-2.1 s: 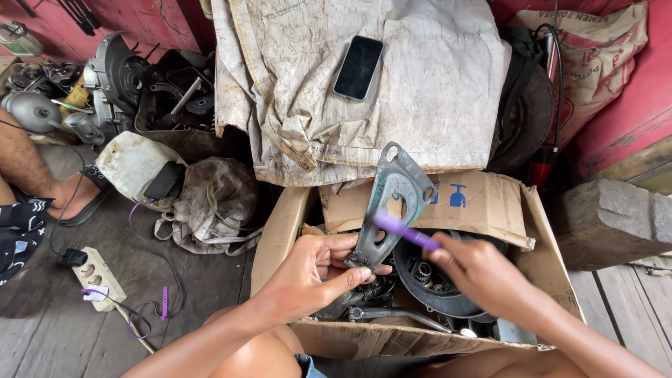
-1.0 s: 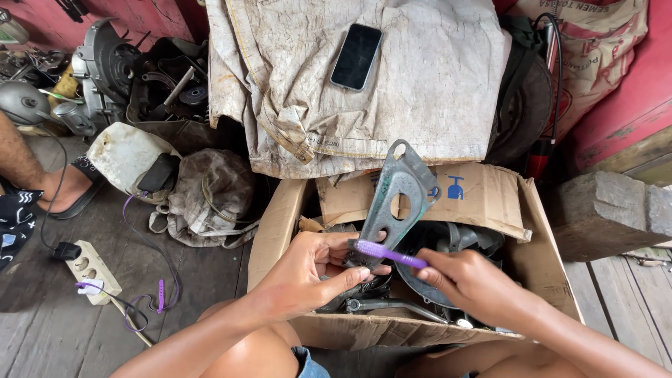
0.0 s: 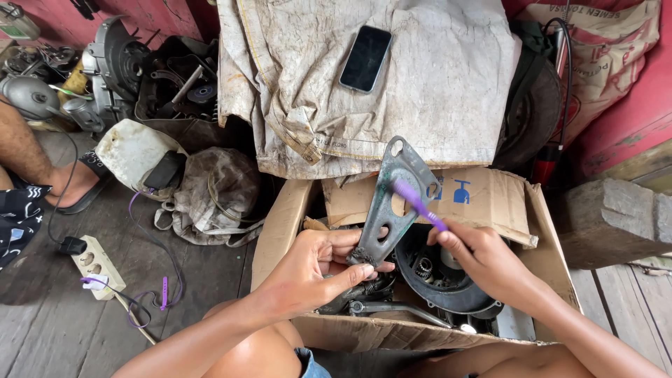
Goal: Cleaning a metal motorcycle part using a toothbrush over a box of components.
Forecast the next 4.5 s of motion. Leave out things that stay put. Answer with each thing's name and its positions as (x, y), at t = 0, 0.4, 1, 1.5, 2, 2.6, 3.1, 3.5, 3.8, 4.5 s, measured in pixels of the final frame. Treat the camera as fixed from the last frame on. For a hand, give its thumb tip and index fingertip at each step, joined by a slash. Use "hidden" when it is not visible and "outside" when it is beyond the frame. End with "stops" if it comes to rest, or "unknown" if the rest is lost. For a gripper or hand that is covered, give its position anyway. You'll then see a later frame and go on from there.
purple toothbrush: (425, 212) (423, 224) (403, 251) (416, 228) (420, 212) (406, 255) (410, 249) (414, 244) (405, 271) (407, 272)
left hand: (367, 277)/(391, 243) (366, 277)/(389, 246) (367, 276)/(369, 270) (366, 279)/(390, 253) (363, 281)/(387, 253) (361, 279)/(380, 252) (359, 278)/(381, 248) (363, 281)/(382, 257) stops
right hand: (443, 235)/(433, 245) (440, 244)/(433, 253) (424, 270)/(421, 280) (436, 247)/(428, 248) (439, 240)/(430, 263) (428, 273)/(427, 283) (432, 270)/(427, 280) (440, 265)/(433, 275) (429, 287)/(425, 295) (430, 289)/(434, 303)

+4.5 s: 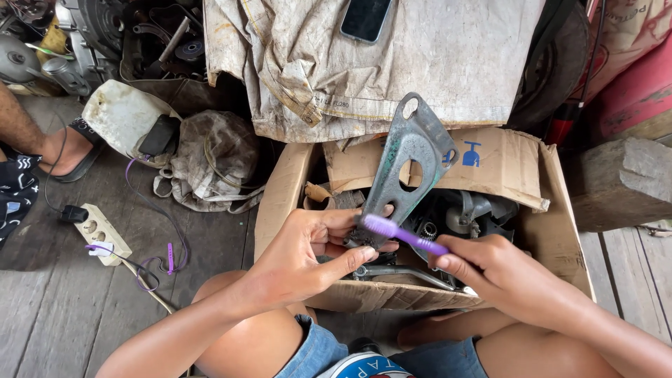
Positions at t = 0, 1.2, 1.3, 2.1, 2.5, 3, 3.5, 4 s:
triangular gray metal bracket: (405, 172) (389, 149) (378, 141) (409, 148) (417, 147) (416, 145) (415, 144) (425, 141)
purple toothbrush: (414, 240) (421, 236) (425, 236) (424, 257) (430, 265) (443, 268) (460, 267) (477, 264)
left hand: (366, 259)/(388, 233) (369, 251)/(385, 203) (365, 247)/(376, 191) (363, 266)/(393, 202) (375, 268)/(396, 209) (374, 269)/(388, 205) (378, 269)/(393, 217) (376, 274)/(392, 220)
right hand: (437, 259)/(441, 272) (452, 257)/(450, 244) (457, 258)/(455, 244) (452, 268)/(443, 262) (459, 272)/(443, 264) (474, 275)/(456, 264) (492, 275)/(475, 263) (494, 270)/(478, 256)

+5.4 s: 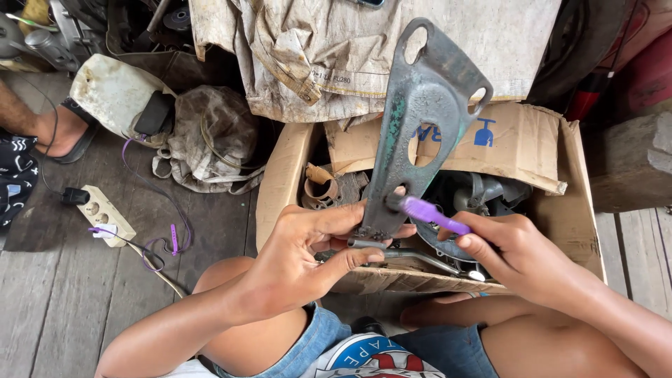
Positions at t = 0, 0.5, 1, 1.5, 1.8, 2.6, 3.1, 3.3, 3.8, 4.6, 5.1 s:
triangular gray metal bracket: (419, 140) (421, 153) (430, 161) (457, 157) (423, 135) (402, 153) (402, 145) (402, 147) (416, 151) (432, 182) (443, 202)
purple toothbrush: (442, 219) (419, 240) (495, 142) (542, 99) (667, 183) (477, 183) (449, 198) (439, 197) (424, 221) (529, 129) (528, 147)
left hand: (371, 257)/(401, 212) (371, 259)/(404, 201) (375, 265)/(410, 208) (387, 265)/(424, 216) (376, 243)/(401, 198) (363, 255)/(396, 204) (370, 239)/(396, 196) (375, 235)/(397, 197) (380, 241)/(396, 200) (390, 260)/(416, 218) (394, 268)/(415, 244)
right hand: (459, 238)/(447, 242) (449, 251)/(439, 239) (506, 174)/(487, 185) (531, 166)/(553, 113) (594, 199)/(644, 166) (468, 220)/(463, 213) (468, 233)/(468, 221) (465, 231)/(465, 218) (467, 251)/(448, 217) (499, 163)/(494, 178) (501, 171)/(506, 178)

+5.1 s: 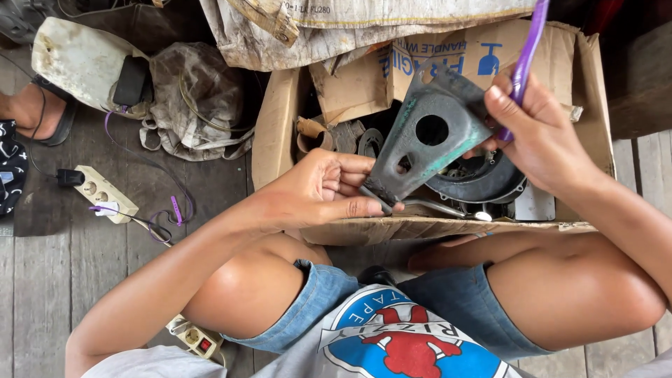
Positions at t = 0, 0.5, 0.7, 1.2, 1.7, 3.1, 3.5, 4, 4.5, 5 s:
triangular gray metal bracket: (427, 136) (432, 154) (426, 157) (400, 132) (408, 141) (409, 131) (405, 137) (407, 142) (404, 135) (410, 141)
purple toothbrush: (526, 58) (525, 53) (547, 44) (453, 168) (468, 122) (474, 145) (462, 129) (463, 113) (418, 173) (450, 142)
left hand: (374, 215)/(397, 187) (413, 241)/(458, 218) (403, 248)/(445, 221) (390, 217)/(413, 188) (394, 223)/(421, 192) (398, 224)/(428, 188) (396, 225)/(422, 197) (397, 230)/(426, 195) (401, 226)/(425, 197) (397, 230)/(422, 217)
right hand: (494, 93)/(500, 101) (502, 86)/(492, 97) (522, 81)/(519, 80) (491, 194)/(477, 177) (499, 144)/(507, 133) (525, 119)/(527, 121) (517, 110)/(529, 113) (520, 106)/(526, 112) (474, 143)/(482, 146) (499, 120)/(505, 111)

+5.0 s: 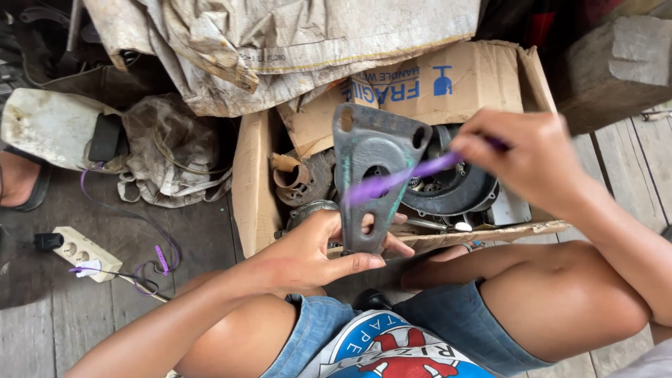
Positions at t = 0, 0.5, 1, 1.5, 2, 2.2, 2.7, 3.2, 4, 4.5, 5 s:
triangular gray metal bracket: (375, 178) (369, 175) (362, 172) (367, 173) (380, 179) (381, 183) (335, 152) (371, 172) (358, 165) (371, 177) (350, 169)
purple toothbrush: (416, 172) (446, 133) (415, 183) (424, 179) (469, 125) (410, 163) (442, 120) (425, 125) (446, 121) (426, 127) (444, 124)
left hand: (372, 264)/(395, 249) (368, 266)/(394, 226) (367, 259)/(392, 226) (366, 261)/(393, 223) (374, 263)/(402, 226) (374, 262)/(394, 233) (347, 238)/(369, 196) (367, 253)/(389, 224) (352, 254)/(375, 231) (355, 262)/(382, 254) (338, 259)/(365, 249)
right hand: (456, 149)/(460, 140) (486, 115)/(491, 113) (452, 162)/(471, 160) (456, 154)/(473, 153) (497, 100)/(512, 85) (439, 142)/(463, 145) (478, 114)/(490, 113) (456, 113)/(466, 112) (481, 107)/(495, 102) (459, 110)/(475, 118) (481, 105)/(503, 97)

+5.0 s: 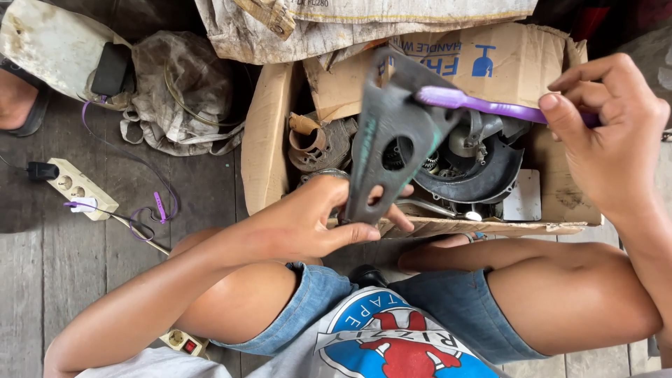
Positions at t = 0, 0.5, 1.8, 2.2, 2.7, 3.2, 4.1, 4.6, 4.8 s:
triangular gray metal bracket: (395, 143) (416, 179) (422, 202) (424, 204) (425, 185) (418, 162) (407, 152) (395, 136) (393, 136)
purple toothbrush: (494, 108) (510, 135) (493, 132) (504, 120) (502, 119) (482, 149) (465, 161) (505, 151) (538, 115)
left hand: (368, 238)/(399, 231) (362, 257)/(390, 255) (381, 290)/(390, 281) (381, 292)/(391, 284) (390, 276)/(403, 272) (387, 267)/(407, 260) (385, 262)/(408, 251) (385, 253)/(408, 226) (384, 251)/(414, 218)
right hand: (541, 92)/(567, 86) (550, 109)/(575, 124) (524, 79)/(548, 37) (536, 65)/(552, 31) (552, 64)/(559, 49) (531, 91)/(565, 48) (497, 106)/(543, 64) (560, 91)/(612, 48) (608, 67)/(643, 26)

